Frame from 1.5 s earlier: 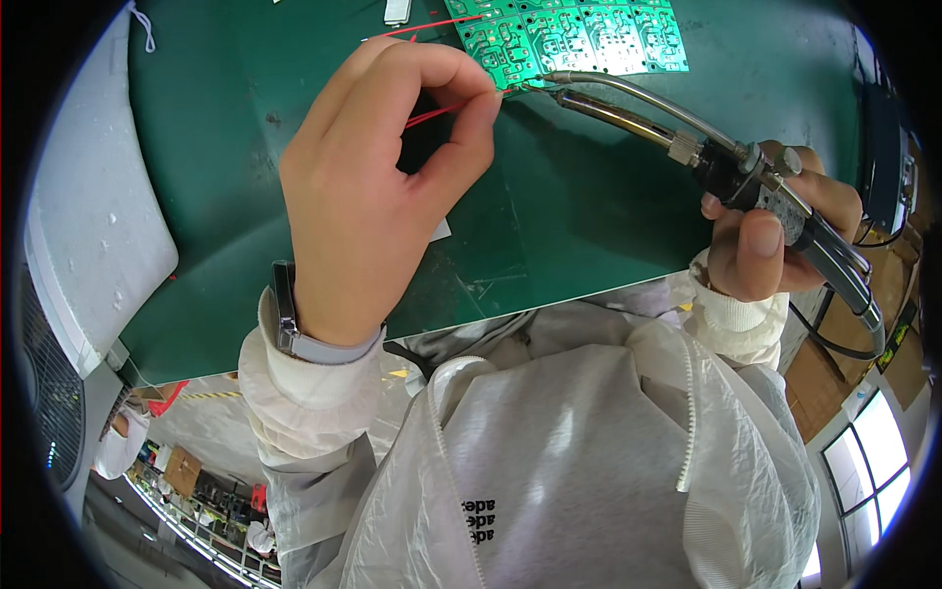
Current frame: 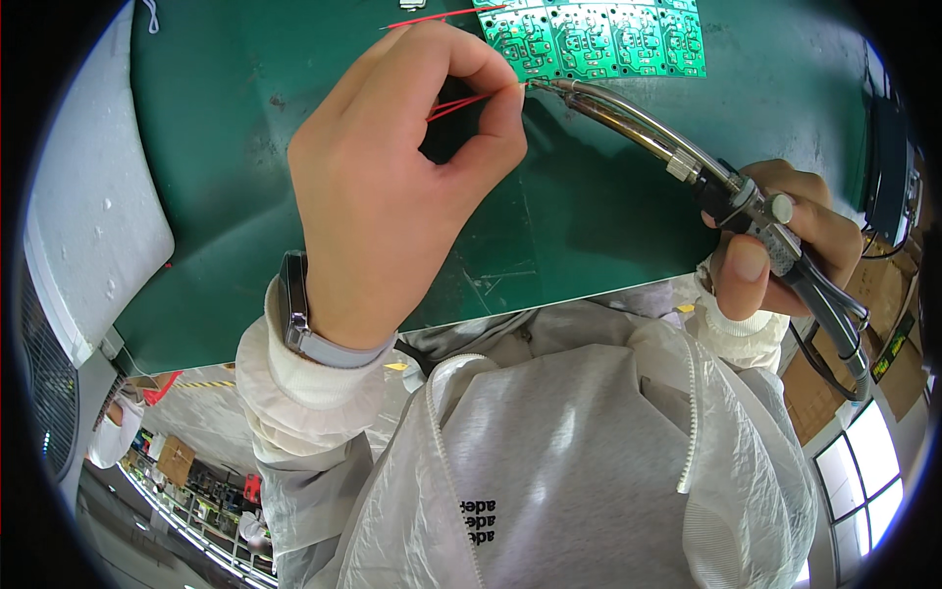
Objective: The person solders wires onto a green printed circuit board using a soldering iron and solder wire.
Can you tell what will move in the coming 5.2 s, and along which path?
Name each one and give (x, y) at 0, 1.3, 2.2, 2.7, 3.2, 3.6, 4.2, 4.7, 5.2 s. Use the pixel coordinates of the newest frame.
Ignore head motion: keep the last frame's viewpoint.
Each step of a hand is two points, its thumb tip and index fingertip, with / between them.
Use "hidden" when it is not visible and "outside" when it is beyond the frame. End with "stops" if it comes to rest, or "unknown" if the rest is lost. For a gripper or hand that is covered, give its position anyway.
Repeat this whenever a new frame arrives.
soldering iron with solder feed tube: (732, 197) hidden hidden hidden hidden outside outside stops
short red wire: (471, 100) (497, 200) stops
left hand: (486, 93)/(483, 76) (430, 199)/(439, 190) (310, 165)/(306, 164) outside outside outside outside outside outside

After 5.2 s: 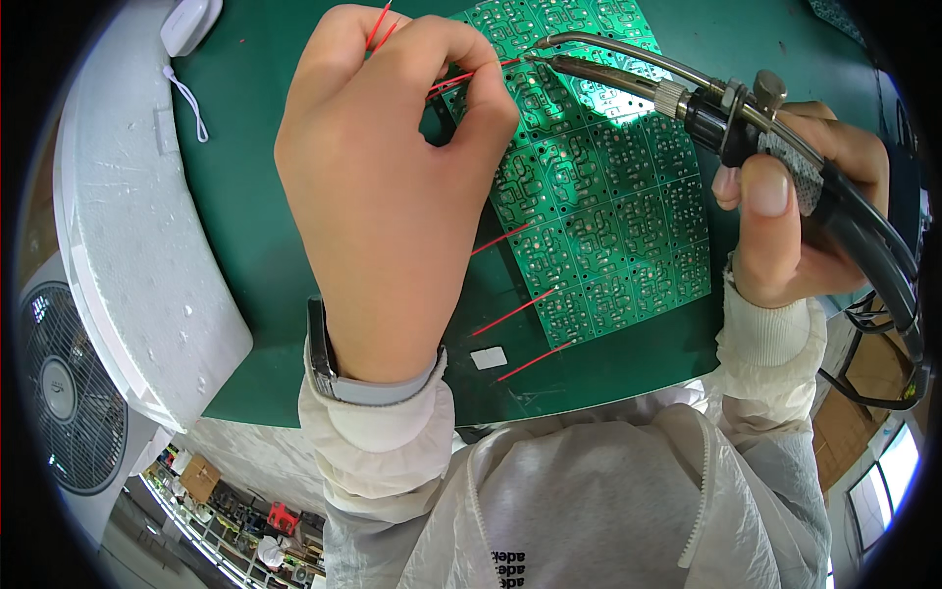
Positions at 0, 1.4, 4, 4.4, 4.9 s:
soldering iron with solder feed tube: (733, 130) (788, 189) (771, 217) (821, 162) (803, 211)
short red wire: hidden (457, 160) (477, 161) (480, 159) (511, 174)
left hand: (503, 72)/(500, 53) (473, 146)/(475, 134) (505, 139)/(496, 130) (501, 141)/(497, 130) (396, 206)/(370, 140)
right hand: (754, 171)/(786, 112) (812, 223)/(835, 188) (803, 265)/(812, 202) (852, 229)/(854, 166) (789, 263)/(838, 212)

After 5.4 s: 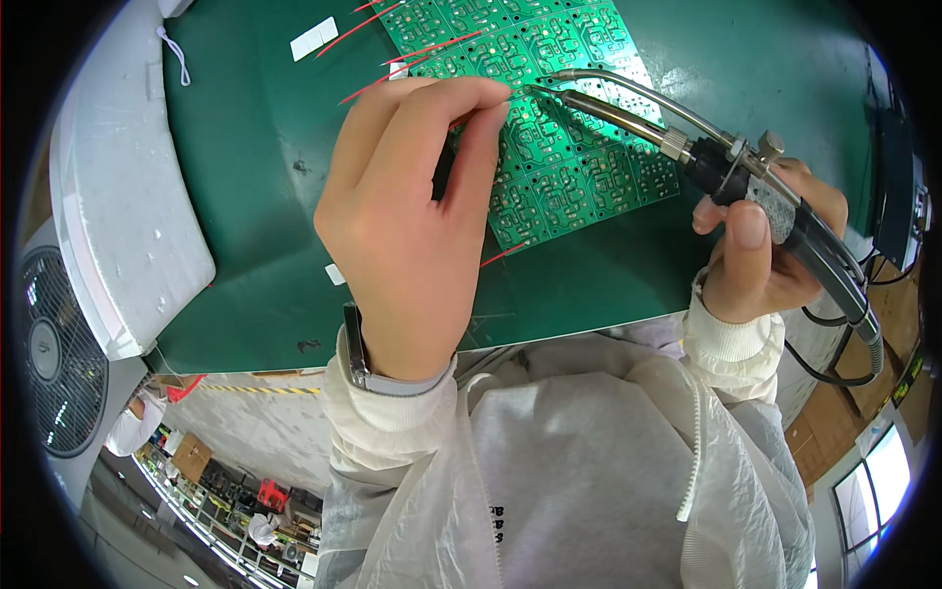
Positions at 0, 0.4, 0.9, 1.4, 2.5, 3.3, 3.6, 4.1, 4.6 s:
soldering iron with solder feed tube: (726, 169) (716, 167) (715, 166) (716, 165) (709, 161) (764, 162) (769, 163) (757, 171) (758, 202)
short red wire: (453, 125) (455, 115) (463, 114) (465, 113) hidden (478, 107) (475, 69) stops
short red wire: hidden hidden hidden hidden hidden hidden hidden (391, 254) (433, 214)
right hand: (722, 197)/(771, 161) (716, 194)/(765, 158) (731, 194)/(764, 145) (731, 189)/(764, 142) (725, 189)/(762, 145) (785, 216)/(808, 152) (790, 205)/(809, 153) (779, 214)/(800, 163) (782, 245)/(800, 194)

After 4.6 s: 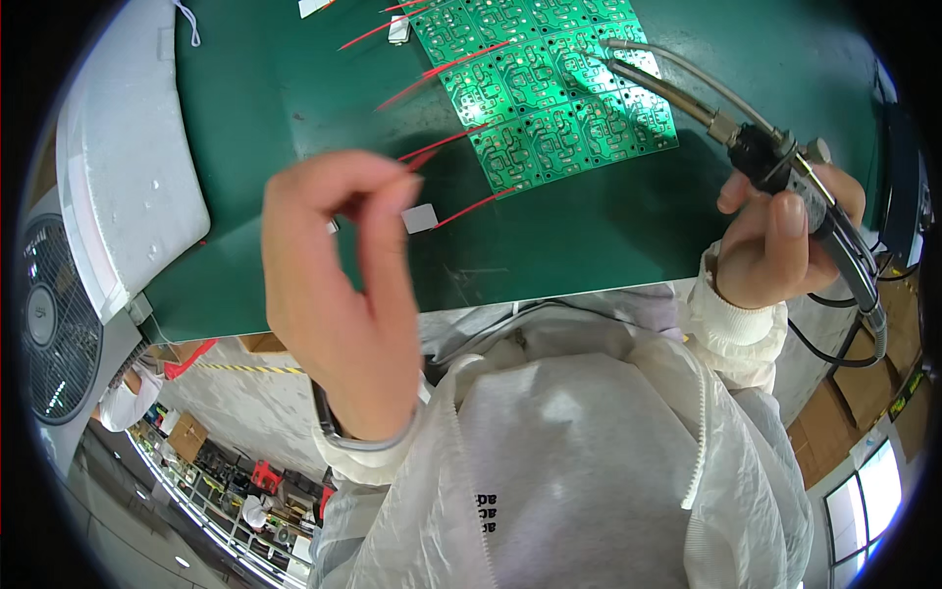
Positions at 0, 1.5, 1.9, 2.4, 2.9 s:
soldering iron with solder feed tube: (761, 156) (722, 182) (721, 184) (818, 191) (793, 123)
short red wire: (422, 152) (491, 125) (495, 123) hidden hidden
left hand: (397, 172)/(393, 169) (502, 115)/(502, 109) (500, 115)/(499, 109) (503, 112)/(508, 105) (553, 141)/(535, 77)
right hand: (788, 197)/(804, 154) (742, 214)/(783, 161) (729, 225)/(778, 162) (830, 233)/(827, 187) (799, 157)/(821, 130)

